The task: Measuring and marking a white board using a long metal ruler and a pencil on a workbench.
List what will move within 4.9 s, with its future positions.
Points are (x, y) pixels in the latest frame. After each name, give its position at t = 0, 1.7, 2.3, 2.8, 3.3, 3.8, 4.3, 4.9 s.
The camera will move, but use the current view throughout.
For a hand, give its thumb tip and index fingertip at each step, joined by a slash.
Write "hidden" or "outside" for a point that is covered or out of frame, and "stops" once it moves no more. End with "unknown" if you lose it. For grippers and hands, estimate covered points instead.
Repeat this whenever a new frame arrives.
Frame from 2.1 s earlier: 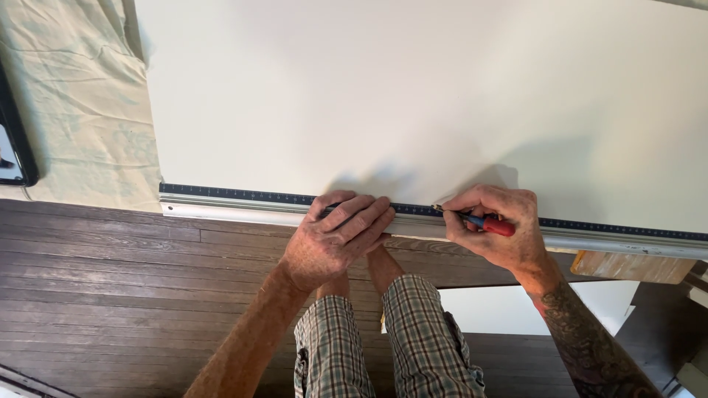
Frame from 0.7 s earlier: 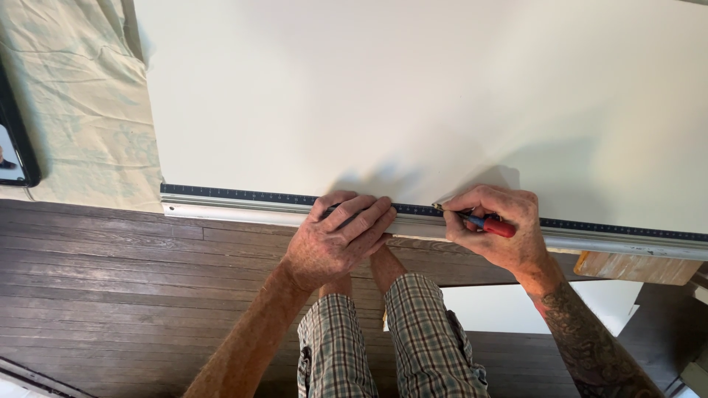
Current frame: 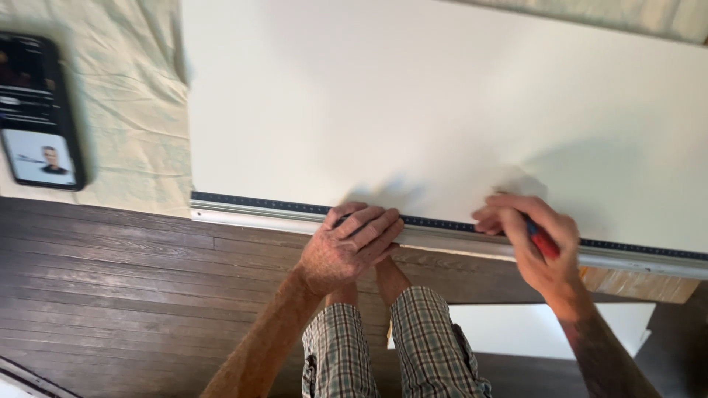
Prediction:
long metal ruler: (454, 237) hidden hidden (515, 204) (544, 255) (567, 193) (522, 9) outside
red and blue pencil: (535, 233) hidden hidden (645, 285) (622, 267) (656, 195) (629, 4) outside

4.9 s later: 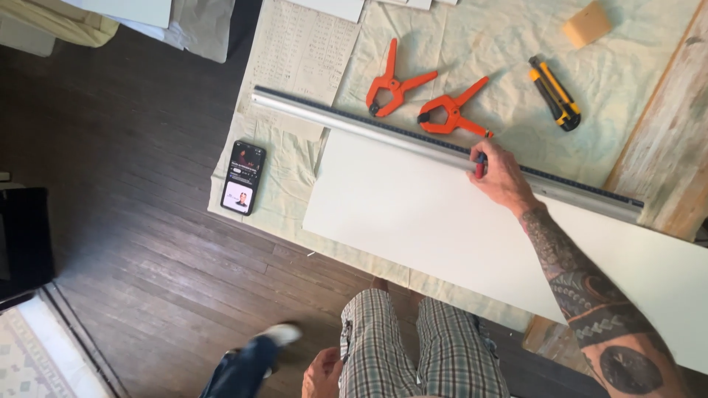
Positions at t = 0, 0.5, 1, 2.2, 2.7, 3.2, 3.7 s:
long metal ruler: (445, 151) (423, 142) (406, 136) stops
red and blue pencil: (482, 161) (467, 158) (391, 246) (299, 188) (301, 191) stops
left hand: (339, 364)/(339, 354) (337, 357)/(337, 347) (351, 274)/(354, 261) (311, 211)/(301, 191) unknown
right hand: (471, 175)/(475, 161) (454, 166)/(462, 152) (378, 263)/(375, 258) (429, 328)/(428, 329) (469, 382)/(468, 382) (572, 392)/(560, 389) (590, 353)/(576, 348)

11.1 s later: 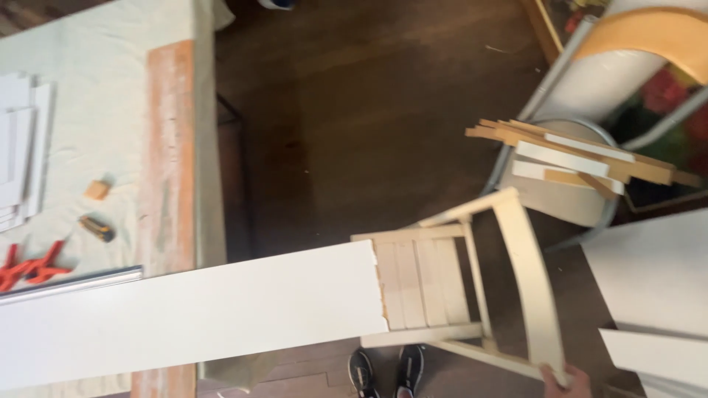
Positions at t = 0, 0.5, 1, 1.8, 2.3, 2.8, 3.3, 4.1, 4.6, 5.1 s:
long white board: (149, 323) (149, 323) (149, 323) (221, 348) (300, 337) (314, 325) (281, 319) (289, 320) (310, 317) (338, 314)
cream wooden folding chair: (459, 282) (469, 254) (475, 239) stops

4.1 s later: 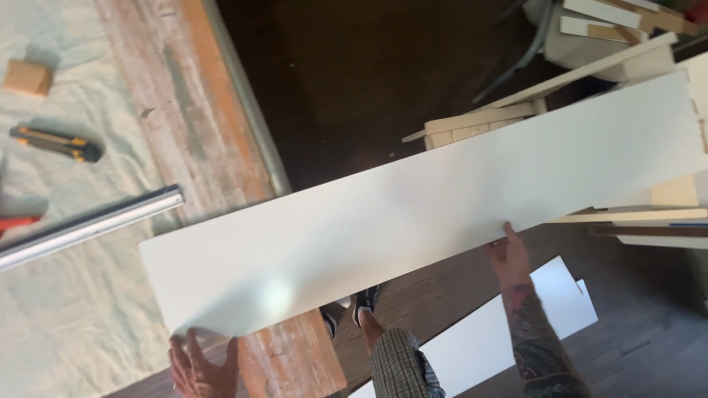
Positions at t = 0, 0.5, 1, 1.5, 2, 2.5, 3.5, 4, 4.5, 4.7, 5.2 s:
long white board: (431, 210) (432, 208) (465, 199) (465, 203) (459, 203) (455, 199) (354, 212) (354, 212) (351, 202) (357, 206) (363, 216)
cream wooden folding chair: (514, 113) (514, 113) (514, 113) (506, 126) (476, 125) (469, 117) stops
weathered wooden plank: (194, 122) (194, 122) (194, 122) (194, 122) (194, 122) (194, 122) (154, 152) (167, 132) (147, 153) stops
left hand: (239, 339)/(191, 326) (488, 270)/(476, 265) (474, 247)/(459, 240) (467, 254)/(465, 248) (467, 254)/(461, 248) (481, 233)/(477, 226) (253, 360)/(265, 382) (238, 332)/(245, 363) (163, 281)/(127, 275) (174, 290)/(138, 287) (152, 333)/(120, 326)
right hand: (506, 222)/(504, 229) (510, 232)/(518, 229) (673, 219)/(705, 215) (653, 215)/(660, 209) (617, 208)/(628, 209) (533, 238)/(514, 242) (341, 324)/(336, 325) (355, 343)/(354, 346) (391, 241)/(392, 260) (391, 246)/(395, 255) (367, 266)/(378, 283)

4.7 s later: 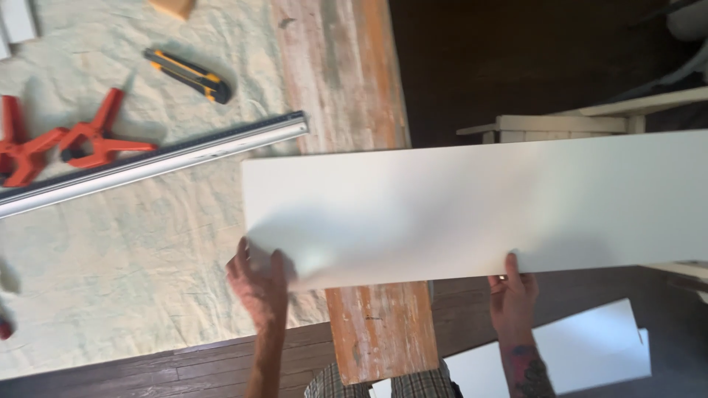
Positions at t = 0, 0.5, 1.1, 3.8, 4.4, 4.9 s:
long metal ruler: (127, 168) (127, 168) (127, 168) (48, 196) (332, 171) (374, 187)
long white board: (503, 208) (503, 219) (474, 224) (467, 210) stops
left hand: (279, 252)/(242, 241) (247, 291)/(216, 276) (260, 288)/(222, 276) (85, 207)/(91, 182) (354, 170)/(318, 137) (378, 192)/(363, 162)
right hand: (512, 257)/(512, 267) (474, 271)/(485, 293) (489, 270)/(491, 270) (394, 335)/(388, 331) (332, 380)/(355, 335) (398, 344)/(414, 318)

